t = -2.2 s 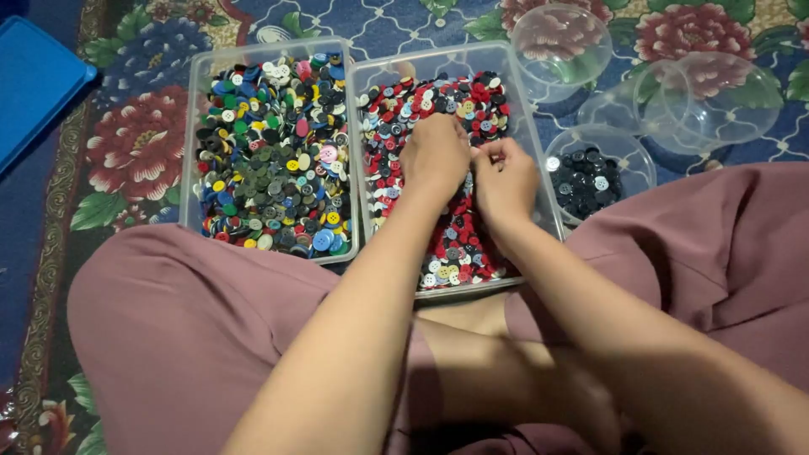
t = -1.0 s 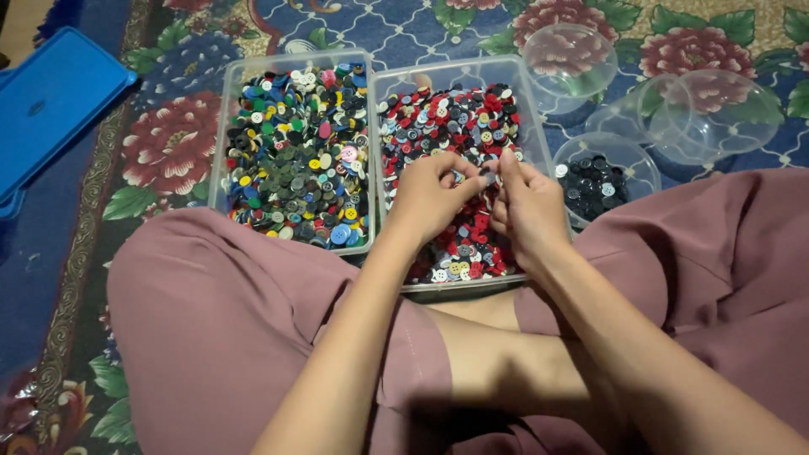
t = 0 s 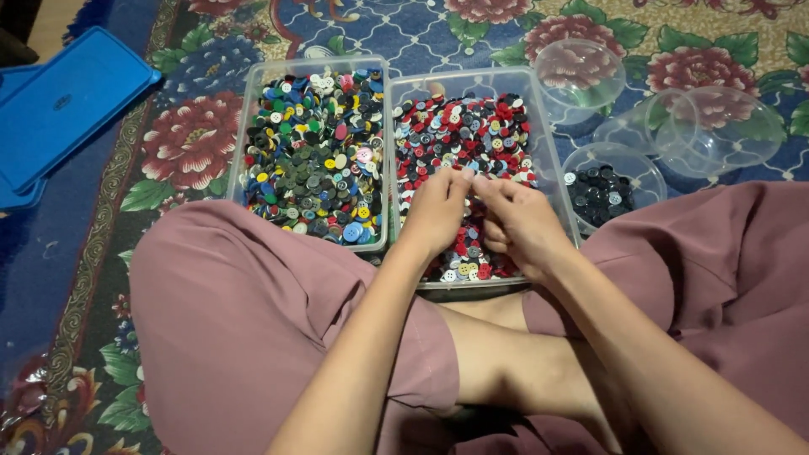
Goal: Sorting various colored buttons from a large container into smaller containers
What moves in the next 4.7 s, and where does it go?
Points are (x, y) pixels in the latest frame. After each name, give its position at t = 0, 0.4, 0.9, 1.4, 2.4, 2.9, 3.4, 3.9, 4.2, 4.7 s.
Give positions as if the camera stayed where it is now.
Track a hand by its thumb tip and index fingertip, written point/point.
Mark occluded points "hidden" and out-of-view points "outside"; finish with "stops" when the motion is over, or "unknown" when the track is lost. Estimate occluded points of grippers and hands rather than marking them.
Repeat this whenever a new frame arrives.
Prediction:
left hand: (465, 172)/(474, 192) (447, 157)/(445, 153) (440, 135)/(441, 142) (439, 137)/(445, 127) (434, 134)/(435, 150) (421, 107)/(438, 119) (424, 148)/(433, 155) (425, 150)/(430, 157) (430, 115)/(432, 130) (447, 190)/(459, 178)
right hand: (482, 180)/(480, 196) (520, 160)/(522, 188) (511, 154)/(489, 175) (455, 150)/(455, 134) (468, 141)/(468, 141) (488, 143)/(475, 148) (464, 178)/(463, 170) (460, 190)/(455, 182) (512, 142)/(511, 154) (475, 183)/(486, 189)

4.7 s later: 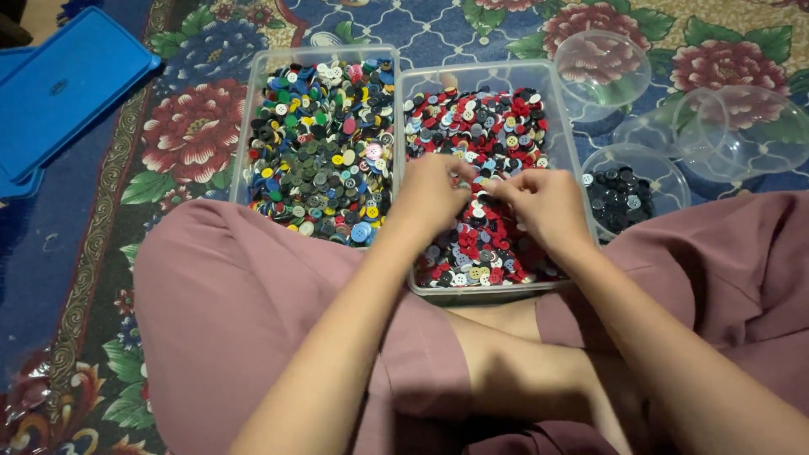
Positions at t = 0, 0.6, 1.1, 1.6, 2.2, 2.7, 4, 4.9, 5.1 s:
handful of black buttons: (543, 183) (549, 197) (551, 197) (553, 197) hidden hidden hidden hidden hidden
left hand: (461, 195)/(474, 182) (453, 205)/(457, 192) (470, 192)/(469, 189) (468, 191)/(480, 183) (468, 206)/(470, 208) (454, 158)/(458, 174) (477, 209)/(482, 196) (484, 211)/(487, 204) (483, 204)/(488, 205)
right hand: (490, 188)/(502, 194) (552, 167)/(548, 179) (519, 163)/(507, 198) (552, 163)/(551, 181) (518, 177)/(512, 204) (491, 209)/(491, 208) (526, 205)/(513, 203) (518, 251)/(507, 245) (519, 248)/(505, 240)

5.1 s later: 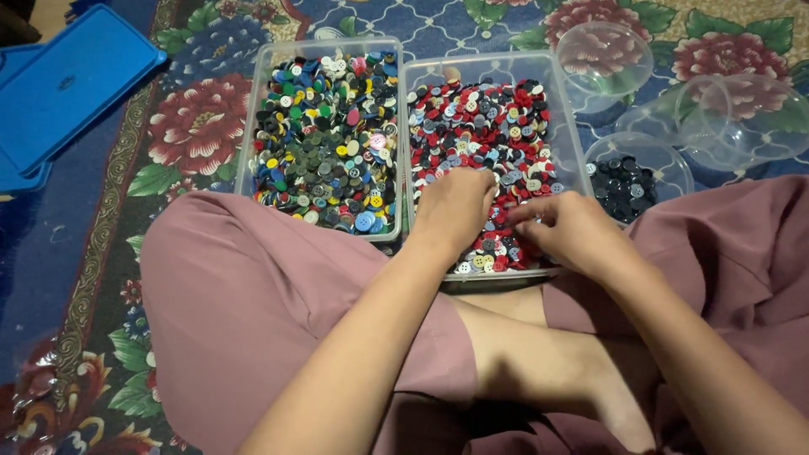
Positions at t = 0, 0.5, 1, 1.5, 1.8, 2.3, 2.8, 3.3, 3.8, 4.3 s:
handful of black buttons: hidden hidden (477, 192) (470, 182) (465, 175) hidden hidden hidden hidden hidden
left hand: (486, 189)/(492, 191) (479, 154)/(478, 175) (484, 162)/(492, 173) (493, 171)/(496, 184) (473, 143)/(477, 149) (504, 216)/(505, 210) (492, 242)/(492, 239) (476, 257)/(463, 242) (474, 193)/(473, 180) (484, 207)/(488, 201)
right hand: (523, 233)/(509, 225) (516, 218)/(511, 216) (575, 161)/(552, 170) (553, 171)/(529, 178) (585, 152)/(559, 165) (536, 223)/(537, 220) (539, 220)/(537, 216) (518, 256)/(519, 264) (537, 187)/(537, 207) (512, 213)/(510, 198)

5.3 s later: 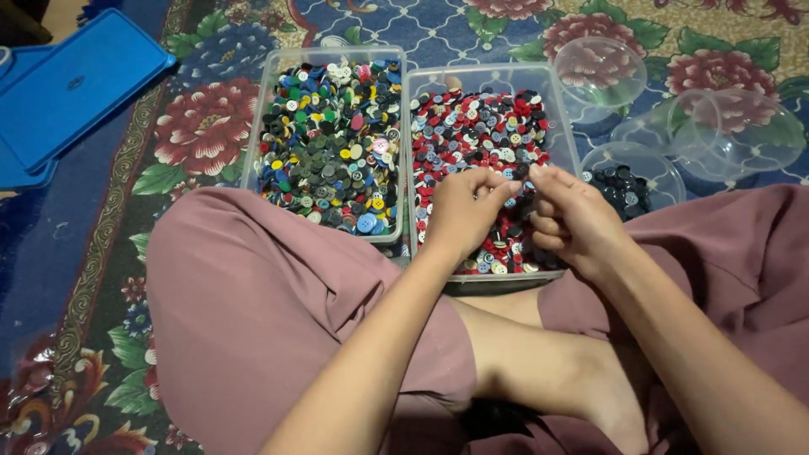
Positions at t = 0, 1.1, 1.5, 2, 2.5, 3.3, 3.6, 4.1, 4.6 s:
left hand: (513, 192)/(510, 191) (494, 215)/(503, 208) (488, 209)/(488, 212) (493, 181)/(490, 188) (496, 175)/(491, 175) (510, 158)/(513, 160) (512, 166)/(511, 169) (504, 152)/(515, 159) (477, 125)/(472, 136)
right hand: (537, 172)/(533, 180) (564, 170)/(546, 185) (520, 213)/(529, 221) (511, 212)/(508, 205) (543, 174)/(543, 185) (560, 144)/(553, 202) (546, 177)/(543, 186) (535, 186)/(541, 172) (539, 150)/(520, 169)

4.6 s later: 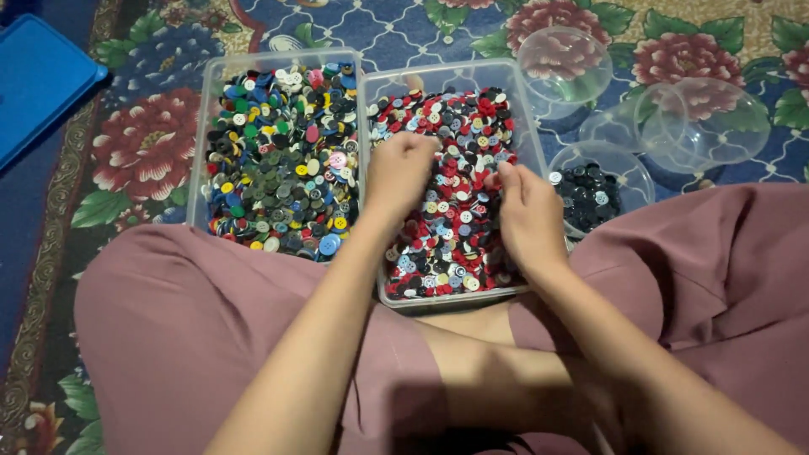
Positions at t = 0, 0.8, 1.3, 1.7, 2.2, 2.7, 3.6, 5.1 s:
handful of black buttons: hidden hidden hidden (514, 168) (511, 238) hidden hidden hidden
left hand: (435, 143)/(432, 151) (414, 120)/(428, 127) (429, 126)/(444, 131) (455, 138)/(459, 139) (448, 154)/(451, 158) (466, 150)/(470, 150) (441, 132)/(444, 147) (455, 219)/(439, 238)
right hand: (503, 166)/(485, 185) (479, 167)/(477, 158) (472, 160)/(478, 158) (500, 139)/(508, 158) (487, 184)/(503, 222) (510, 152)/(503, 209) (496, 130)/(499, 126) (516, 175)/(518, 197)

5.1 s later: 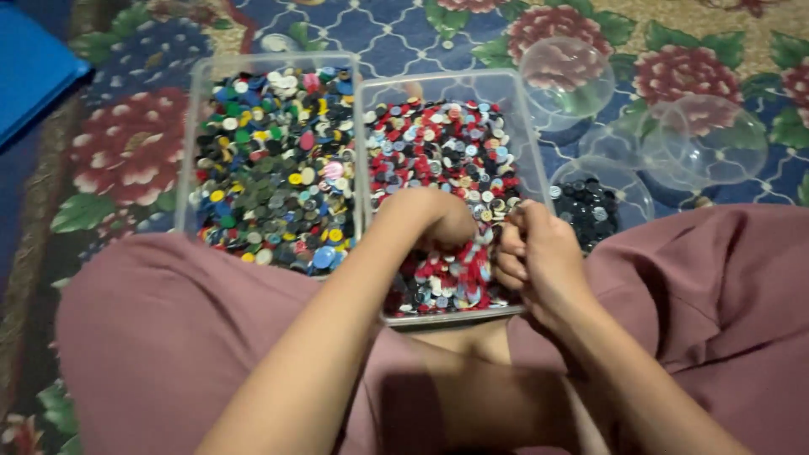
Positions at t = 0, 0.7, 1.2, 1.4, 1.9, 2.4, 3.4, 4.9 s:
left hand: (454, 239)/(437, 256) (436, 175)/(438, 180) (443, 171)/(439, 166) (449, 158)/(446, 155) (434, 156)/(441, 160) (414, 146)/(419, 178) (481, 174)/(480, 164) (428, 167)/(450, 184)
right hand: (519, 200)/(521, 224) (508, 218)/(489, 238) (490, 204)/(483, 251) (487, 204)/(475, 223) (471, 176)/(475, 163) (473, 193)/(473, 198) (525, 184)/(500, 218) (473, 172)/(477, 171)

